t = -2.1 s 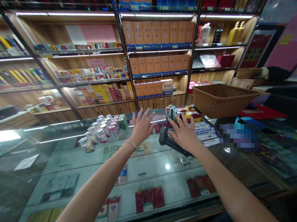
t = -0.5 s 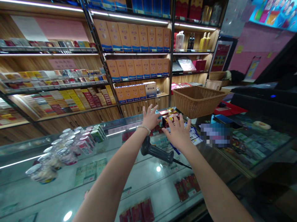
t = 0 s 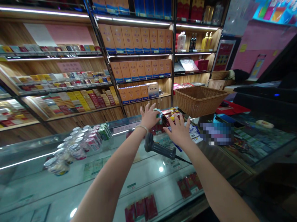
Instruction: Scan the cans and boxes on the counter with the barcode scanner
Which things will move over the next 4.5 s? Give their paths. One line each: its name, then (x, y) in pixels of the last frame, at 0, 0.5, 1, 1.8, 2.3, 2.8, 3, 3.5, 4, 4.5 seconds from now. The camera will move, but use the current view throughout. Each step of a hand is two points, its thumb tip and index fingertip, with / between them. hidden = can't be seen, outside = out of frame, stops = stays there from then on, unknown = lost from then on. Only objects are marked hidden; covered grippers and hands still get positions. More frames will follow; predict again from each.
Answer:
blue-green chewing gum pack: (158, 115) (139, 120) (122, 135) (126, 154) (128, 154) (129, 156) (128, 157) (131, 153) (132, 155) (133, 156)
left hand: (159, 119)/(160, 115) (140, 124)/(140, 119) (123, 139)/(121, 134) (126, 159)/(126, 151) (129, 158)/(127, 148) (126, 160)/(131, 150) (126, 160)/(127, 153) (128, 156)/(125, 150) (127, 160)/(123, 151) (127, 163)/(127, 159)
right hand: (164, 127)/(169, 117) (154, 135)/(155, 124) (145, 143)/(145, 131) (134, 158)/(136, 147) (136, 160)/(137, 148) (138, 160)/(138, 149) (138, 161)/(138, 149) (137, 162)/(138, 153) (140, 155)/(141, 152) (141, 156)/(141, 153)

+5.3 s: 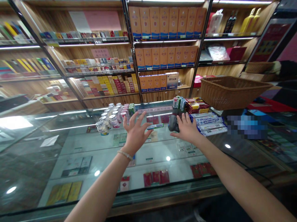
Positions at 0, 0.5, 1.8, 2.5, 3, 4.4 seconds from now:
blue-green chewing gum pack: (155, 126) (156, 126) (147, 121) (143, 120) stops
dark gray barcode scanner: (175, 125) (176, 124) (170, 120) (162, 130) (162, 130) (171, 122)
left hand: (151, 130)/(150, 127) (152, 129)/(150, 127) (142, 125)/(141, 122) (138, 124)/(137, 121) stops
right hand: (170, 132)/(178, 116) (176, 132)/(178, 124) (169, 128)/(170, 125) (164, 138)/(163, 134) (164, 139)/(163, 134) (171, 130)/(173, 122)

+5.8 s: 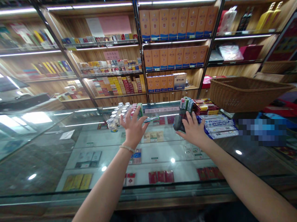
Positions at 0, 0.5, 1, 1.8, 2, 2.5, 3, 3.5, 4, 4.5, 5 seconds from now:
blue-green chewing gum pack: (152, 119) (153, 120) (156, 122) (157, 120) (157, 122) (158, 124) (156, 125) (145, 120) (146, 116) stops
left hand: (148, 123)/(147, 120) (149, 123)/(148, 120) (153, 125)/(152, 122) (153, 122)/(151, 119) (155, 123)/(152, 120) (155, 127)/(155, 124) (154, 128)/(154, 125) (143, 123)/(143, 119) (143, 124)/(137, 113) (147, 128)/(140, 116) (147, 129)/(140, 117)
right hand: (177, 130)/(182, 121) (173, 122)/(177, 114) (162, 124)/(161, 121) (163, 124)/(162, 122) (162, 126)/(162, 124) (162, 124)/(162, 120) (158, 124)/(158, 123) (147, 119)/(147, 118) (147, 113)/(148, 112) (147, 112)/(147, 112) (148, 118)/(146, 111)

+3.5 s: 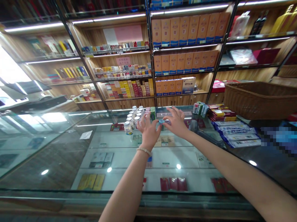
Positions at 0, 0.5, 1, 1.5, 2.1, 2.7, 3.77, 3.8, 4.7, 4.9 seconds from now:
blue-green chewing gum pack: (161, 123) (161, 119) (159, 118) (159, 118) (158, 114) (158, 112) stops
left hand: (160, 126)/(159, 122) (158, 127)/(152, 115) (162, 131)/(155, 119) (161, 132)/(154, 120) (161, 132)/(155, 120) (161, 132)/(156, 120) (161, 132)/(157, 120) (161, 132)/(157, 120) (166, 130)/(163, 119) (166, 130)/(162, 119)
right hand: (163, 122)/(163, 121) (162, 116)/(163, 115) (161, 115)/(161, 115) (162, 121)/(160, 114) (162, 118)/(159, 111) (161, 115)/(158, 108) (161, 118)/(163, 107) (161, 118)/(163, 107) (182, 124)/(182, 112) (186, 127)/(187, 114)

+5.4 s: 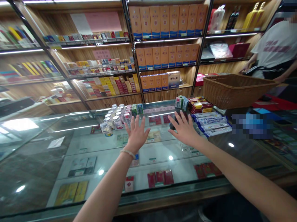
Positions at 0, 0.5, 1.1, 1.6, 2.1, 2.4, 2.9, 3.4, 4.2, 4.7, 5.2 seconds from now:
blue-green chewing gum pack: hidden hidden hidden hidden (185, 103) (185, 103) (185, 105) (184, 108) (183, 106) (167, 111) (154, 122)
right hand: (169, 129)/(169, 117) (170, 128)/(170, 116) (173, 120)/(172, 109) (183, 108)/(185, 99) (185, 106)/(187, 100) (185, 106)/(187, 101) (185, 105)/(188, 102) (182, 108)/(187, 105) (180, 105)/(184, 103) (163, 108)/(168, 106) (151, 120)/(156, 116)

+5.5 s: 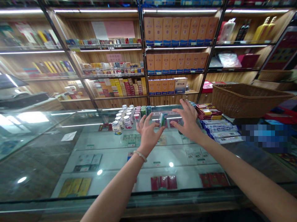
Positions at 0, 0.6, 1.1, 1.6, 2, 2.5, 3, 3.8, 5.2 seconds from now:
dark gray barcode scanner: (190, 136) (190, 136) (190, 136) (190, 136) (190, 136) (190, 136) (190, 136) (187, 128) (186, 127)
blue-green chewing gum pack: (163, 120) (169, 123) (171, 128) (168, 128) (169, 128) (171, 127) (170, 128) (166, 125) (150, 118)
left hand: (163, 127)/(160, 128) (167, 129)/(165, 129) (167, 131)/(164, 124) (164, 127)/(162, 126) (162, 126)/(161, 127) (167, 134)/(165, 124) (166, 131)/(164, 128) (161, 128)/(160, 125) (147, 121)/(144, 119)
right hand: (171, 122)/(171, 112) (173, 125)/(172, 122) (174, 131)/(174, 128) (171, 133)/(173, 124) (173, 131)/(175, 127) (176, 131)/(176, 127) (178, 127)/(176, 124) (185, 138)/(188, 126) (180, 137)/(181, 137)

